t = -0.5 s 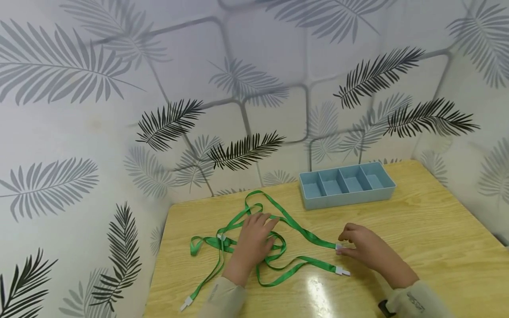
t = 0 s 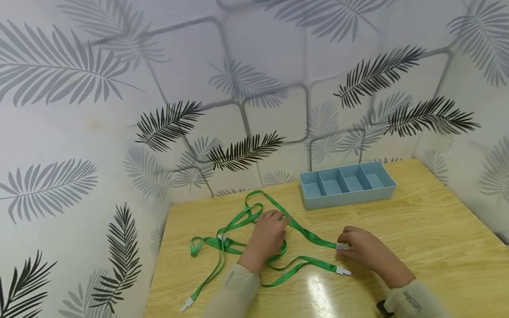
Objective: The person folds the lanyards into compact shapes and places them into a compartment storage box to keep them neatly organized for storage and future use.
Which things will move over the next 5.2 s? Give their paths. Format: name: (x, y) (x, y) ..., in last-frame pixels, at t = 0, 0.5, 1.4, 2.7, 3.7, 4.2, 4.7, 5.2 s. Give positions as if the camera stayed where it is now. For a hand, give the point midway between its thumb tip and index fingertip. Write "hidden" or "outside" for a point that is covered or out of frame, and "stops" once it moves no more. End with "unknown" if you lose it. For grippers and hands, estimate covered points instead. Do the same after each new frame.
green lanyard with white clip: (293, 223) (299, 227) (302, 229) (290, 222) (313, 227) (310, 221) (307, 218) (308, 217)
left hand: (287, 218) (295, 215) (298, 217) (325, 234) (308, 224) (304, 222) (300, 220) (298, 219)
right hand: (331, 244) (330, 244) (331, 245) (326, 236) (337, 218) (341, 204) (348, 200) (356, 196)

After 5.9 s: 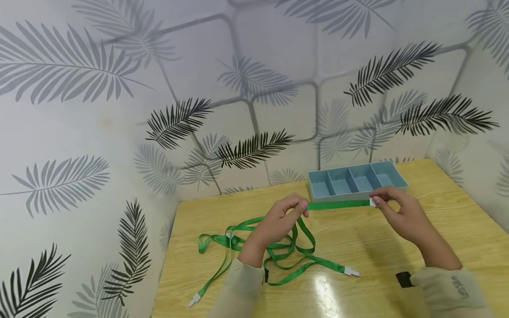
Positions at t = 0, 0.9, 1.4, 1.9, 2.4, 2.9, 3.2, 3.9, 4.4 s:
green lanyard with white clip: (312, 208) (308, 207) (316, 215) stops
left hand: (304, 208) (305, 198) (313, 199) (319, 200) (316, 196) (318, 198) (317, 198) stops
right hand: (363, 195) (334, 216) (318, 221) (307, 216) (313, 208) (305, 221) (305, 218) (305, 227) (306, 228)

